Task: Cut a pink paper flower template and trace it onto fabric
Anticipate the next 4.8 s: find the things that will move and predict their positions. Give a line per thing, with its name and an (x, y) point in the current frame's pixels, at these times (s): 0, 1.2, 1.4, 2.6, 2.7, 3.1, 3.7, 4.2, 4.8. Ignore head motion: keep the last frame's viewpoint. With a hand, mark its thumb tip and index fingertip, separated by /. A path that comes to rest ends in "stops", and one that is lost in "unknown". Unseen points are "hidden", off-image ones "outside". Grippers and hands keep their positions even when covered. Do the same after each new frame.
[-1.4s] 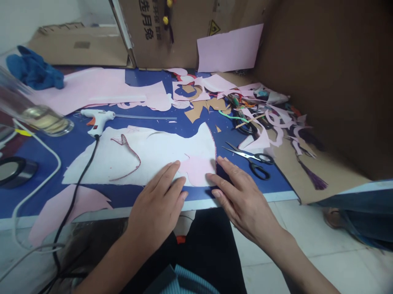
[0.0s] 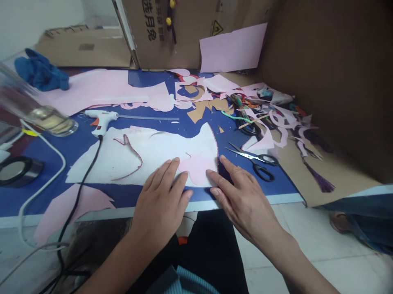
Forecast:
left hand: (187, 188)/(187, 175) (186, 188)/(186, 174) (186, 189)/(186, 175) (195, 191)/(195, 177) stops
right hand: (214, 189)/(208, 173) (214, 190)/(208, 175) (215, 191)/(209, 175) (198, 184)/(192, 165) (197, 183)/(191, 164) (201, 176)/(195, 159) (192, 168)/(186, 155) (206, 181)/(197, 163) (207, 192)/(199, 174)

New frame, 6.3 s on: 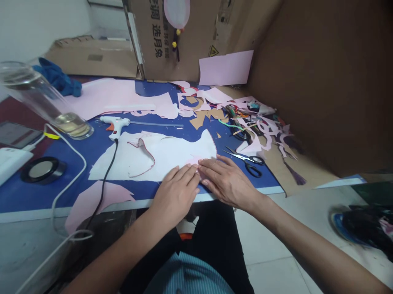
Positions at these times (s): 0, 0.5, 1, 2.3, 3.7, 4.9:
right hand: (203, 180)/(195, 170) (203, 180)/(195, 166) (202, 177)/(196, 160) (213, 170)/(205, 157) (217, 175)/(211, 161) (211, 178)/(205, 165)

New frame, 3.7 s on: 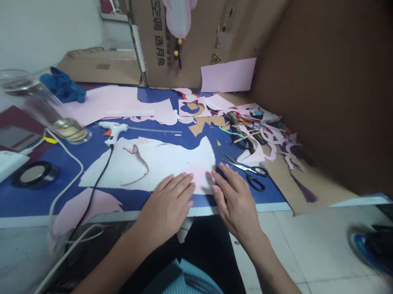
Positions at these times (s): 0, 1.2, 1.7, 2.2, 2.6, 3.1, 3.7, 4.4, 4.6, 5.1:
left hand: (191, 198)/(197, 186) (191, 197)/(197, 185) (190, 197)/(198, 185) (185, 184)/(192, 174) (214, 188)/(204, 173) (219, 191)/(205, 172) stops
right hand: (214, 187)/(209, 171) (207, 189)/(202, 175) (205, 191)/(201, 177) (205, 191)/(201, 177) (209, 191)/(201, 175) (210, 192)/(201, 173) (209, 192)/(201, 174) (227, 191)/(215, 176) (241, 182)/(232, 170) (242, 121)/(244, 121)

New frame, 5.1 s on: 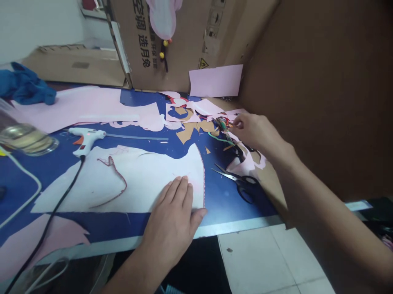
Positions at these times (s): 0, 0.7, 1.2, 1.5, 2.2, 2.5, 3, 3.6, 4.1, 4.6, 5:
clear pen with green grip: (234, 125) (242, 101) (249, 117) (215, 145) (203, 156) stops
right hand: (231, 129)/(233, 128) (239, 110)/(233, 111) (245, 116)/(242, 110) (200, 145)/(200, 160) (186, 162)/(197, 177) (186, 162)/(195, 175) (186, 164)/(191, 174) (185, 163)/(191, 175) (185, 163)/(191, 175) (187, 161)/(193, 172) (188, 161)/(192, 171)

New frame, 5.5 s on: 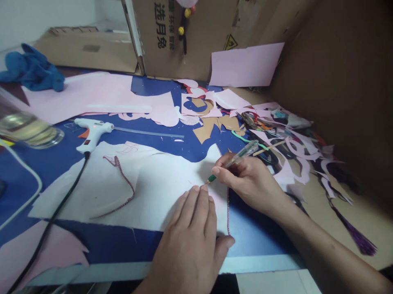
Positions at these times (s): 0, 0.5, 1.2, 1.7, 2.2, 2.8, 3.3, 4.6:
clear pen with green grip: (232, 162) (235, 161) (238, 161) (243, 160) (255, 167) (263, 191) (254, 190) (252, 186)
right hand: (213, 167)/(217, 178) (215, 165)/(219, 176) (217, 165)/(223, 177) (221, 165)/(226, 177) (224, 170)/(223, 176) (235, 185)/(231, 186) (230, 186)/(231, 191) (230, 183)/(231, 187)

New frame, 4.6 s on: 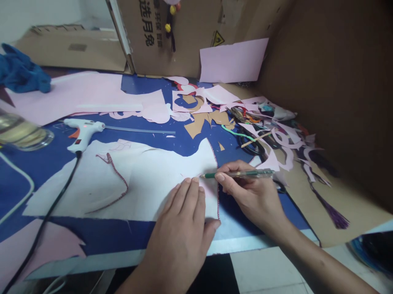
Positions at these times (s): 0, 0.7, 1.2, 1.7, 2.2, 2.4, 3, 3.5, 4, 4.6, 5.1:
clear pen with green grip: (237, 174) (239, 172) (240, 171) (238, 172) (241, 172) (239, 172) (238, 172) (241, 171) (221, 165) (218, 166) (223, 163)
right hand: (217, 172)/(218, 177) (218, 170)/(220, 175) (219, 169)/(222, 174) (217, 169)/(220, 174) (221, 169)/(223, 175) (219, 170)/(220, 175) (219, 169)/(221, 175) (219, 168)/(222, 174) (199, 166)/(203, 171) (196, 166)/(201, 171) (202, 165)/(207, 170)

